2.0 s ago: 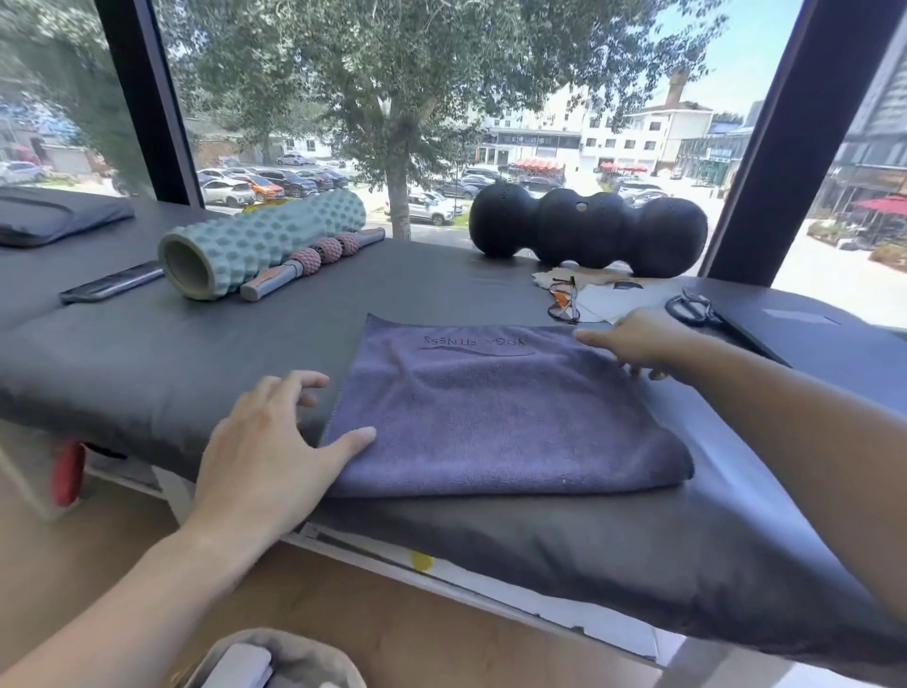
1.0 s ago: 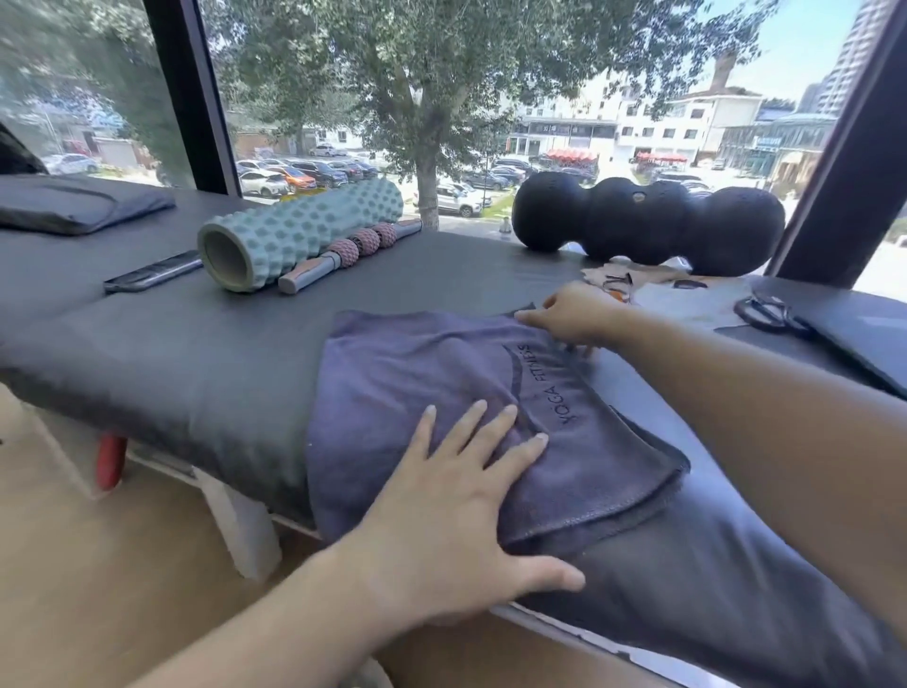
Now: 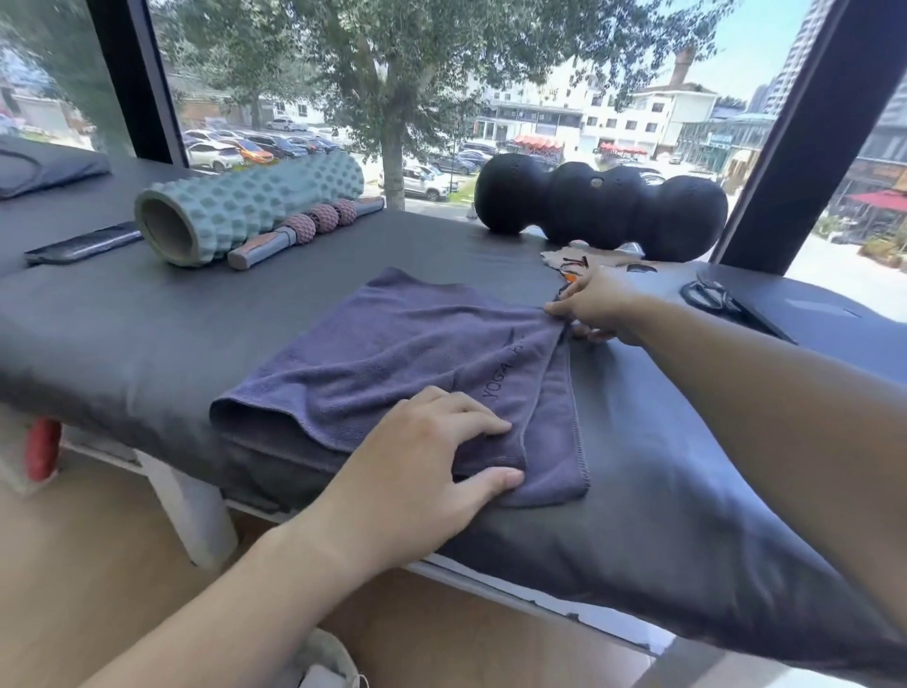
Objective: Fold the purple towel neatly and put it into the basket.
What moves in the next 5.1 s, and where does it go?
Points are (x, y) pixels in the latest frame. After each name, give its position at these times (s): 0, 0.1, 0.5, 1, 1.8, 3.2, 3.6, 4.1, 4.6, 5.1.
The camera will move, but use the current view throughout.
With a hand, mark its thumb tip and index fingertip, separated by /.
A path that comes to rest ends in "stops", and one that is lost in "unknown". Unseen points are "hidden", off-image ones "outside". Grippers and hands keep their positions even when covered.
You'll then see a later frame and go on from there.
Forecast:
purple towel: (432, 380) (431, 377) (425, 376) (428, 380) (618, 300) (504, 435) (423, 381) (385, 179) (388, 359) (423, 434)
left hand: (529, 482)/(522, 428) (519, 471)/(518, 430) (514, 356)/(531, 347) (564, 485)/(559, 470) (434, 333)/(454, 310) (324, 391)/(300, 402) (265, 304)/(262, 301) (243, 153)/(239, 137) (282, 485)/(272, 467) (282, 469)/(214, 482)
right hand: (548, 309)/(561, 306) (549, 302)/(561, 300) (546, 269)/(553, 266) (540, 320)/(556, 320) (550, 64)/(558, 61) (439, 293)/(450, 294) (461, 223)/(468, 230) (518, 181)/(526, 184) (576, 391)/(576, 382) (668, 411)/(680, 404)

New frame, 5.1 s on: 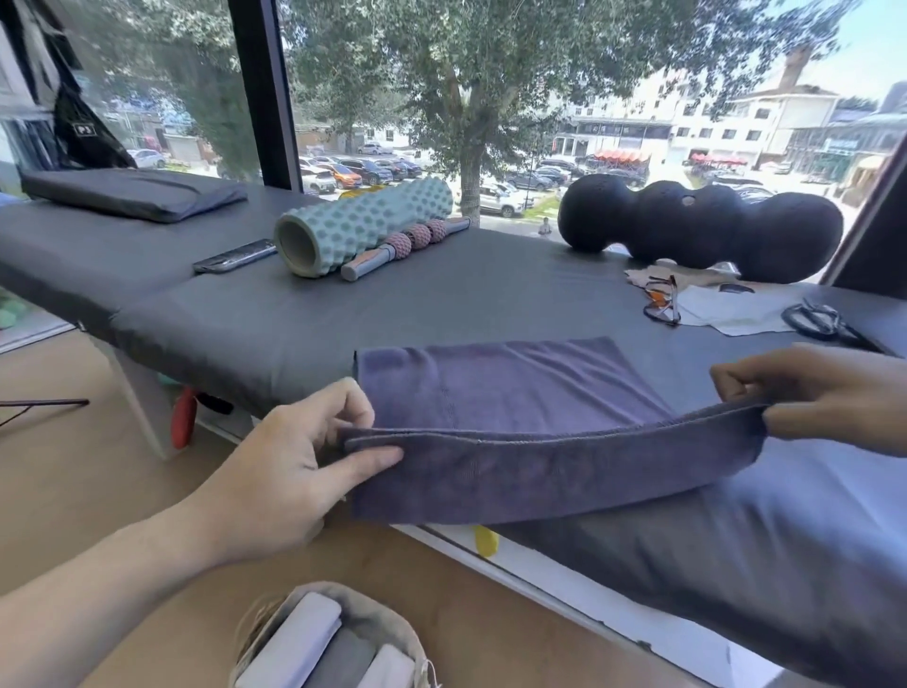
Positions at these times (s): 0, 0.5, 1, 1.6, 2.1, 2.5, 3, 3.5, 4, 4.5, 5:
purple towel: (524, 426) (504, 401) (499, 395) (488, 397) (496, 399) (511, 390) (595, 389) (498, 416) (482, 412) (486, 411) (489, 415)
left hand: (407, 444)/(356, 448) (391, 348)/(376, 347) (363, 343)/(363, 348) (455, 372)/(434, 342) (420, 372)/(387, 339) (456, 363)/(453, 307) (565, 404)/(551, 358) (407, 338)/(416, 336) (413, 318)/(416, 337) (488, 374)/(475, 319) (510, 480)/(469, 344)
right hand: (762, 430)/(776, 424) (604, 339)/(609, 331) (600, 333)/(604, 327) (507, 363)/(498, 338) (561, 355)/(578, 326) (575, 355)/(611, 367) (623, 305)/(644, 310) (443, 353)/(458, 330) (384, 387)/(420, 352) (475, 334)/(471, 337) (466, 366)/(487, 321)

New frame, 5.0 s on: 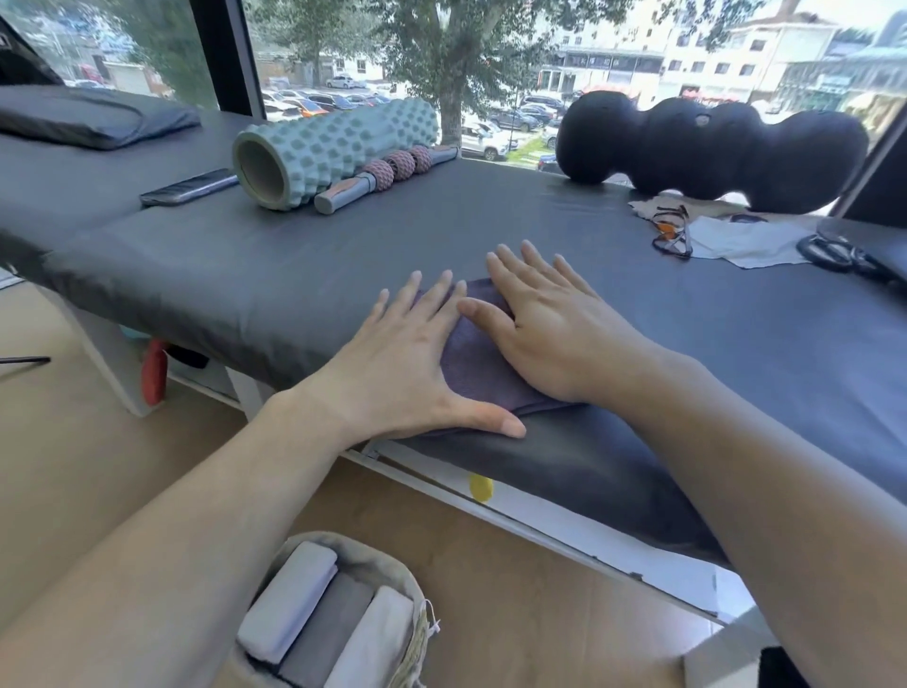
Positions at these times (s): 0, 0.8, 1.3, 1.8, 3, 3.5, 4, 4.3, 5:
purple towel: (493, 357) (497, 360) (494, 323) (508, 304) (525, 333) (530, 325) (531, 325) (506, 298) (270, 619)
left hand: (522, 427)/(467, 278) (490, 328)/(464, 279) (489, 262)/(455, 210) (467, 293)/(462, 256) (495, 326)/(473, 282) (514, 353)/(504, 298) (509, 343)/(486, 315) (479, 323)/(452, 304) (195, 608)/(211, 528)
right hand: (466, 302)/(488, 252) (504, 310)/(534, 299) (523, 308)/(535, 249) (550, 287)/(538, 253) (564, 337)/(594, 321) (567, 375)/(540, 301) (569, 376)/(581, 326) (576, 317)/(560, 285) (291, 573)/(265, 537)

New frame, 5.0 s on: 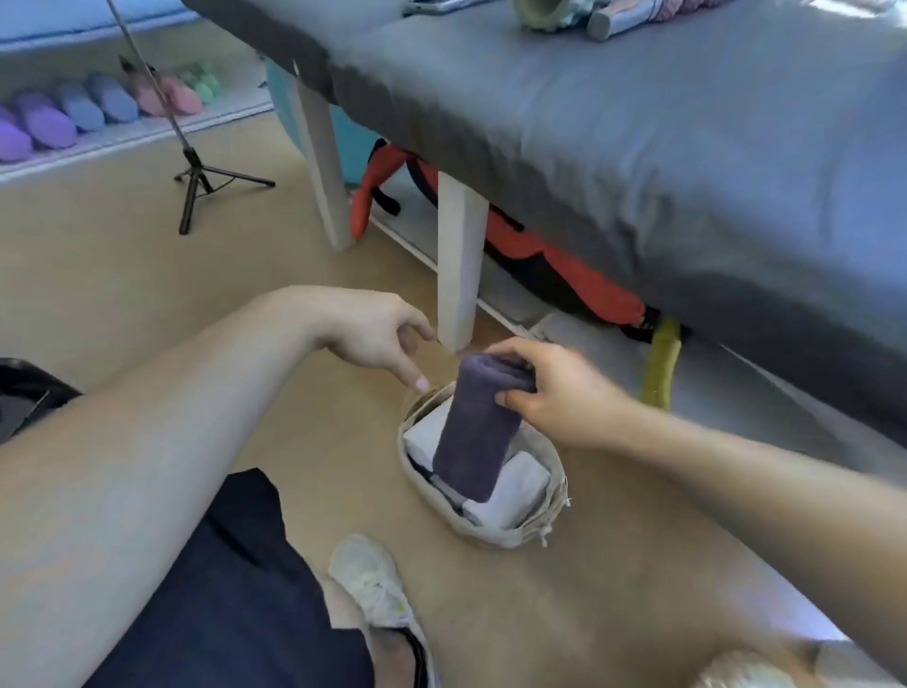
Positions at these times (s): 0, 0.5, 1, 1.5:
purple towel: (479, 424) (476, 455) (470, 460) (467, 457)
left hand: (428, 391)/(433, 337) (432, 345)/(430, 300) (445, 344)/(441, 302) (447, 344)/(444, 301)
right hand: (504, 394)/(484, 357) (507, 437)/(502, 430) (495, 438)/(489, 429) (486, 432)/(479, 432)

